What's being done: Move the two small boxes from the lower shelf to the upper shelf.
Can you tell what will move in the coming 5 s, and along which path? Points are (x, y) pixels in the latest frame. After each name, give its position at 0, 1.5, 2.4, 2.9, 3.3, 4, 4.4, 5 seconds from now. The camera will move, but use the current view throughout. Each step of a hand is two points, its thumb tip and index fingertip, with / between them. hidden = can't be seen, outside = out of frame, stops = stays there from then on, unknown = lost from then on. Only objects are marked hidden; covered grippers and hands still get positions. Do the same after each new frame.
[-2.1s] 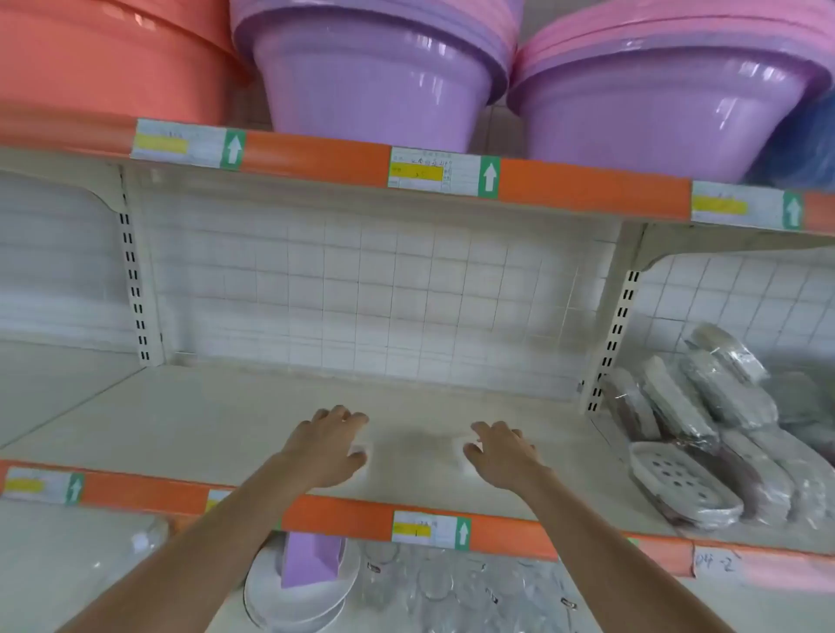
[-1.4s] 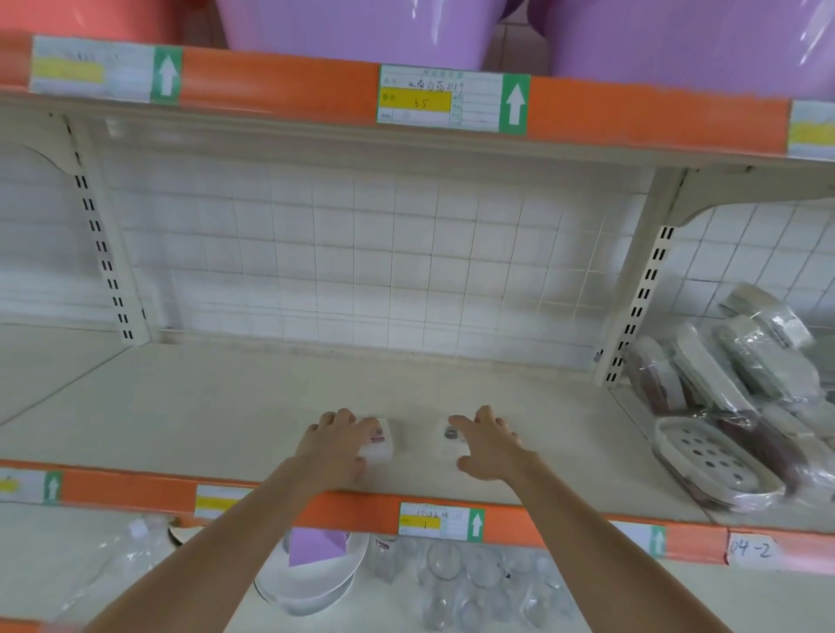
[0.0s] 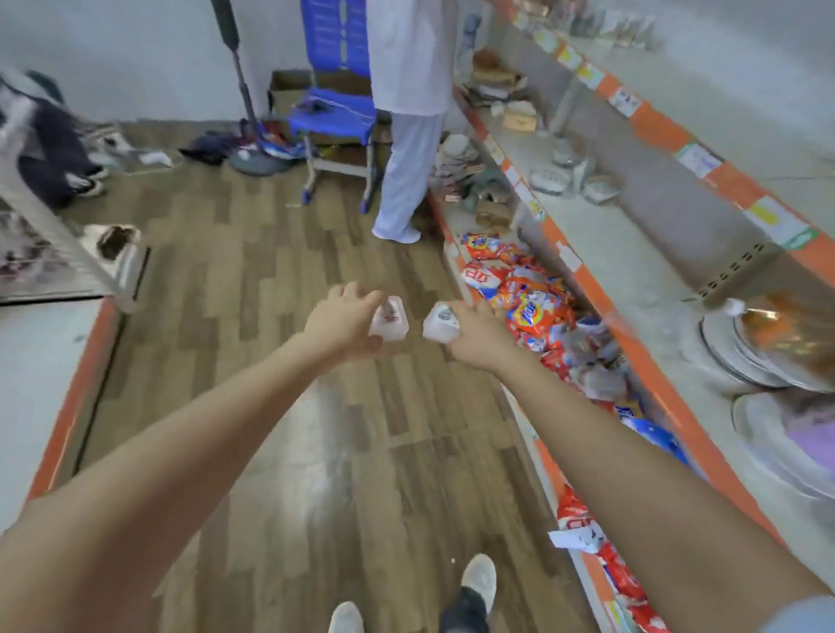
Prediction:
small clear labeled plastic box: (388, 318) outside outside outside outside outside outside outside
small clear labeled plastic box: (442, 322) outside outside outside outside outside outside outside
left hand: (380, 337)/(385, 303) outside outside outside outside outside outside outside
right hand: (450, 340)/(448, 303) outside outside outside outside outside outside outside

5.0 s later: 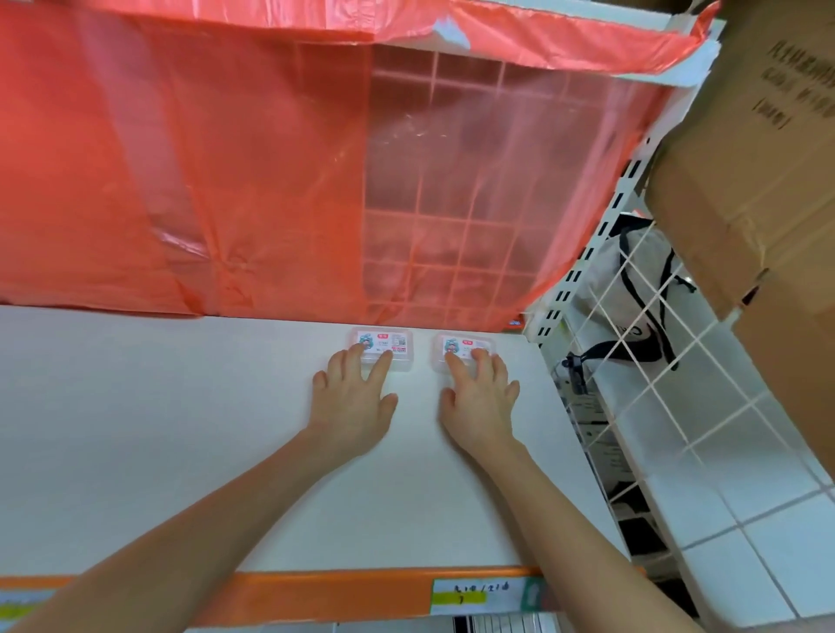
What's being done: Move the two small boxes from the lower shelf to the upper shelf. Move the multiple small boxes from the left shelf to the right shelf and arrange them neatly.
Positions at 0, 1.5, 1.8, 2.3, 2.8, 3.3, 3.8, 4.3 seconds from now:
small clear labeled plastic box: (382, 347) (397, 331) stops
small clear labeled plastic box: (465, 352) (459, 336) stops
left hand: (391, 387)/(385, 342) (244, 391)/(230, 357) outside outside outside outside outside outside
right hand: (451, 386)/(452, 347) (276, 384)/(283, 350) outside/(19, 388) outside outside outside outside outside

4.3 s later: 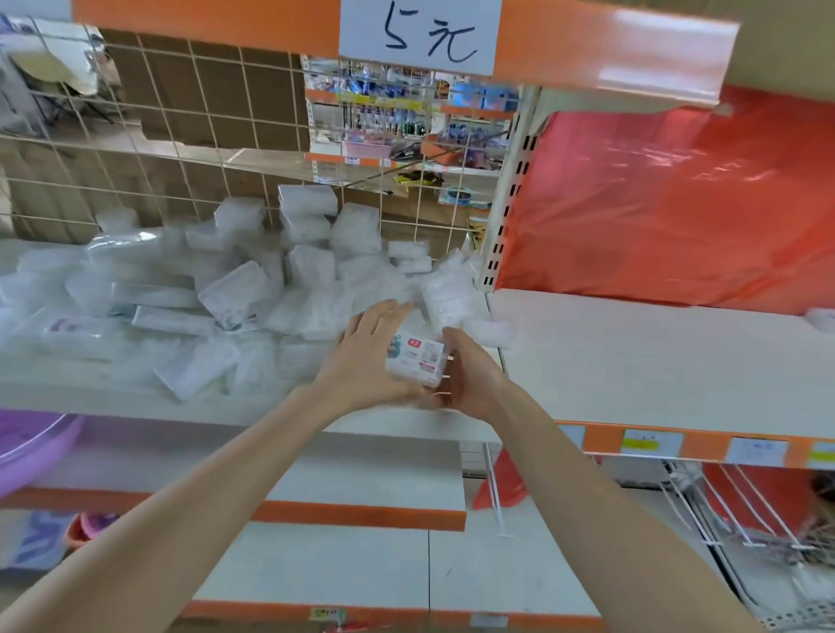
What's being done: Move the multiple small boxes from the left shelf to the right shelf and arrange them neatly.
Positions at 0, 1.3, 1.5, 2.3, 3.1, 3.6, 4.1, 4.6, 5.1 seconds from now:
small clear labeled plastic box: (416, 358) (311, 358) (327, 349) (488, 376) (506, 376) (539, 370) (525, 379) (507, 377) (524, 366)
small clear labeled plastic box: hidden (378, 304) (392, 306) (564, 378) (557, 381) (565, 342) (545, 347) (568, 377) (594, 380)
left hand: (425, 386)/(412, 299) (316, 376)/(297, 318) (330, 369)/(311, 311) (491, 394)/(477, 338) (501, 387)/(496, 344) (564, 374)/(544, 323) (536, 338)/(536, 325) (505, 392)/(504, 353) (519, 377)/(519, 345)
right hand: (436, 337)/(418, 352) (391, 312)/(393, 295) (405, 299)/(405, 288) (581, 355)/(577, 370) (574, 370)/(567, 359) (562, 330)/(583, 322) (548, 377)/(549, 322) (575, 397)/(569, 359) (603, 400)/(598, 362)

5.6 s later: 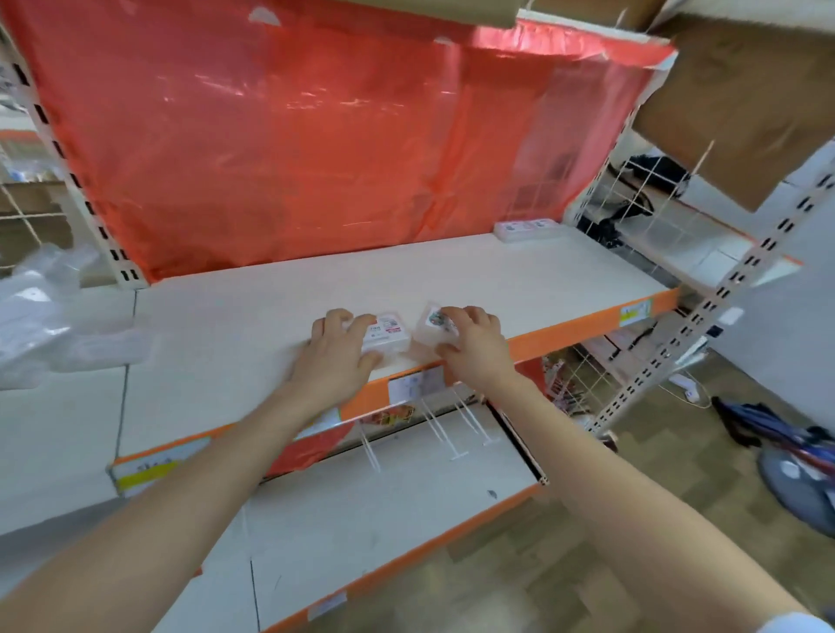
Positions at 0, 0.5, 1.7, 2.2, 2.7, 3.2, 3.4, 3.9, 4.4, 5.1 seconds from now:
small clear labeled plastic box: (384, 333) (516, 317) (535, 256) (540, 252) (539, 248) (536, 248) stops
small clear labeled plastic box: (438, 325) (566, 321) (568, 256) (564, 246) (563, 240) stops
left hand: (375, 348)/(369, 312) (511, 323)/(506, 297) (537, 260)/(530, 240) (554, 266)/(543, 245) (554, 268)/(540, 242) (550, 266)/(536, 243) (547, 263)/(533, 240) (547, 262)/(533, 238) (549, 262)/(534, 238) (515, 258)/(496, 239)
right hand: (446, 343)/(445, 306) (574, 338)/(570, 310) (578, 267)/(560, 247) (576, 255)/(561, 238) (563, 256)/(553, 237) (560, 256)/(552, 237) (560, 256)/(552, 236) (560, 257)/(552, 237) (561, 255)/(554, 238) (540, 251)/(528, 233)

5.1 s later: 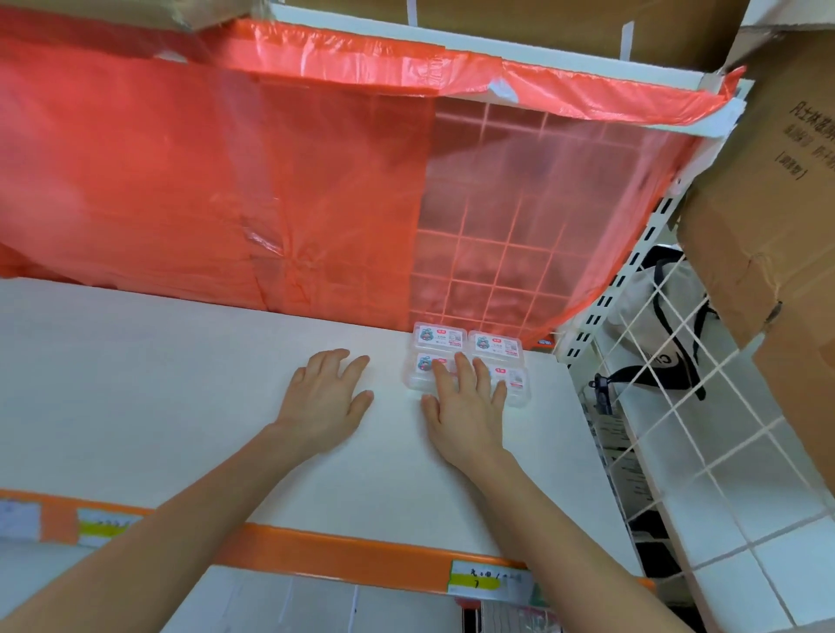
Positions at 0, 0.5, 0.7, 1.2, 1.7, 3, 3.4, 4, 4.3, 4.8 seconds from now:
left hand: (368, 385)/(366, 348) (118, 405)/(110, 370) outside outside outside outside outside outside outside outside
right hand: (429, 389)/(436, 355) (176, 403)/(187, 365) (1, 432)/(23, 390) outside outside outside outside outside outside outside

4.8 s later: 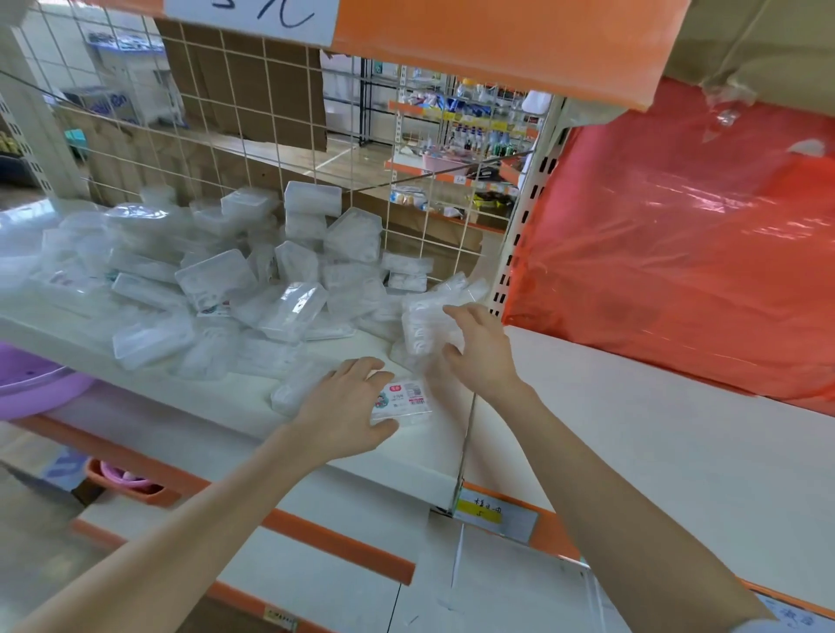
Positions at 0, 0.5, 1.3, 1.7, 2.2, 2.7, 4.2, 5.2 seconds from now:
small clear labeled plastic box: (399, 401) (403, 407) (403, 407) (407, 397) (408, 404) (490, 421) outside outside
small clear labeled plastic box: (431, 322) (429, 319) (435, 337) (477, 363) (478, 414) (543, 438) outside outside
left hand: (398, 412)/(394, 363) (391, 365)/(387, 334) (436, 369)/(411, 321) (422, 410)/(409, 352) (410, 413)/(399, 374) (480, 434)/(472, 388) outside outside
right hand: (449, 342)/(447, 302) (437, 342)/(445, 302) (440, 353)/(432, 339) (488, 361)/(475, 344) (484, 411)/(491, 391) (557, 463)/(559, 421) outside outside

